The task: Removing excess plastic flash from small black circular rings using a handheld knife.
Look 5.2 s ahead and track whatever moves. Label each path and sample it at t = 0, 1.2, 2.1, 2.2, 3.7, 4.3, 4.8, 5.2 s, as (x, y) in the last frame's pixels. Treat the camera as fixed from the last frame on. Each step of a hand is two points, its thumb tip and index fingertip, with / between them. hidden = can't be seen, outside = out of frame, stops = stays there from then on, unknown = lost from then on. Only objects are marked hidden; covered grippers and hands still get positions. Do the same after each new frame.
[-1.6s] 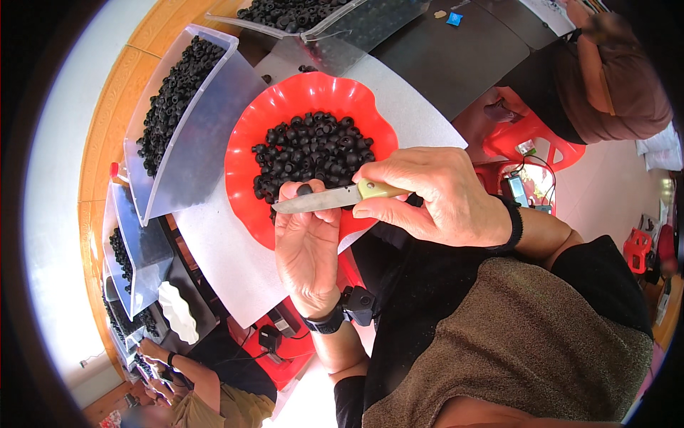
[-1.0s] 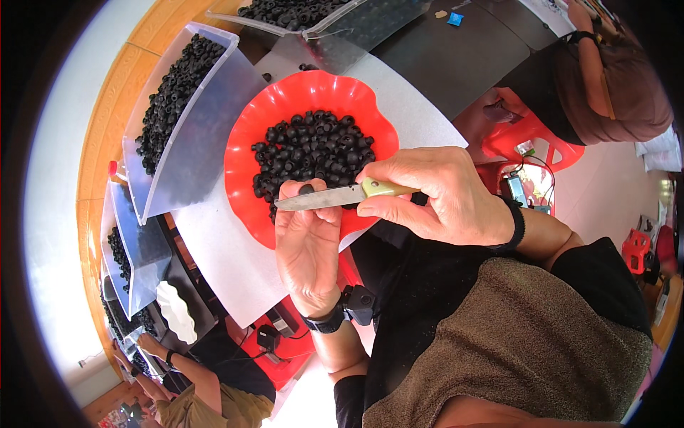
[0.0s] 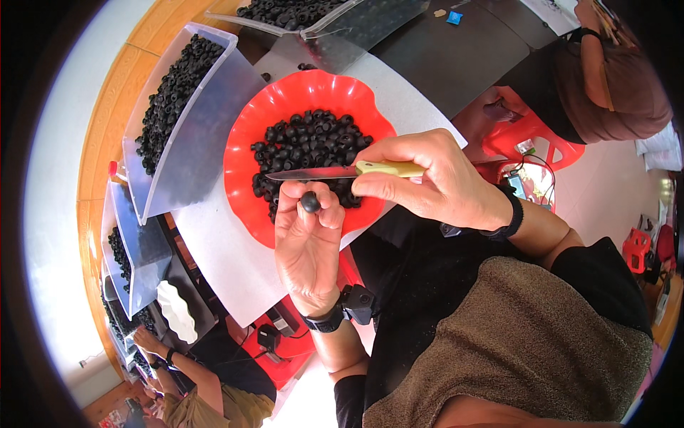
small knife with pale yellow handle: (348, 171) (357, 119) (392, 127) (393, 127) (355, 178) (354, 195) (353, 189) (346, 164)
small black plastic ring: (310, 201) (175, 191) hidden hidden hidden hidden hidden hidden
small black plastic ring: hidden hidden (282, 157) (282, 157) (299, 193) (306, 193) (303, 190) (330, 200)
left hand: (301, 210)/(297, 189) (155, 204)/(159, 182) (289, 163)/(285, 149) (291, 164)/(288, 149) (287, 204)/(286, 182) (294, 209)/(294, 183) (295, 204)/(289, 190) (306, 205)/(303, 188)
right hand: (358, 192)/(367, 175) (361, 151)/(362, 165) (395, 153)/(399, 163) (395, 154)/(399, 163) (367, 194)/(373, 182) (372, 211)/(381, 184) (371, 203)/(376, 177) (362, 184)/(372, 160)

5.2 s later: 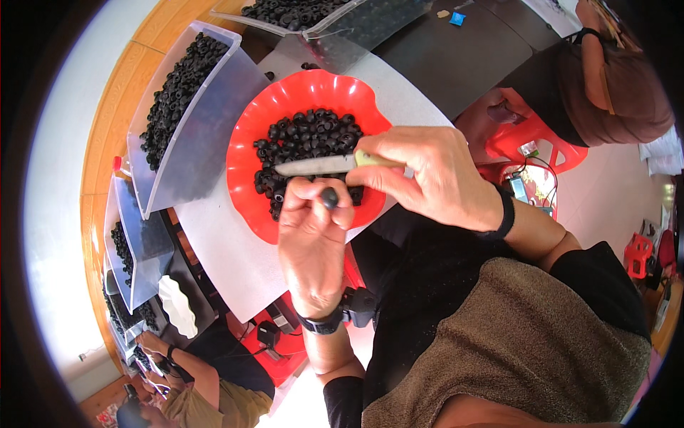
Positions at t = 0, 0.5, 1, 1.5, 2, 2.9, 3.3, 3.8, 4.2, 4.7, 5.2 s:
small knife with pale yellow handle: (346, 163) (354, 186) (359, 169) (356, 174) (339, 162) (320, 162) (331, 155) (344, 188) (347, 185) (350, 176) (349, 166)
small black plastic ring: (329, 197) (309, 180) (313, 186) (314, 184) (315, 189) (312, 172) (308, 180) (308, 182) (305, 183) (309, 189) (308, 191)
left hand: (306, 202)/(304, 185) (301, 194)/(296, 177) (301, 197)/(297, 182) (302, 195)/(297, 182) (299, 194)/(300, 177) (297, 184)/(304, 167) (293, 188)/(300, 168) (299, 195)/(297, 177) (296, 197)/(293, 177) (295, 194)/(293, 177) (287, 195)/(293, 183)
right hand: (362, 182)/(372, 159) (372, 201)/(381, 176) (372, 185)/(383, 167) (371, 184)/(386, 183) (353, 186)/(341, 162) (329, 178)/(326, 160) (340, 183)/(345, 166) (365, 205)/(365, 170) (366, 202)/(369, 168) (367, 193)/(372, 165) (359, 185)/(373, 167)

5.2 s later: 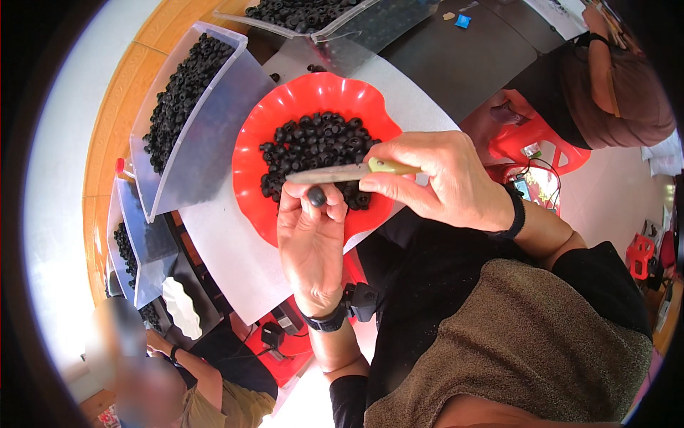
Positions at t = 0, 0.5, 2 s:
small knife with pale yellow handle: (358, 171) (348, 179) (430, 85)
left hand: (296, 200)/(301, 187) (312, 212)/(299, 179) (158, 221)/(156, 216)
right hand: (368, 190)/(381, 172) (361, 207)/(358, 178) (419, 89)/(432, 92)

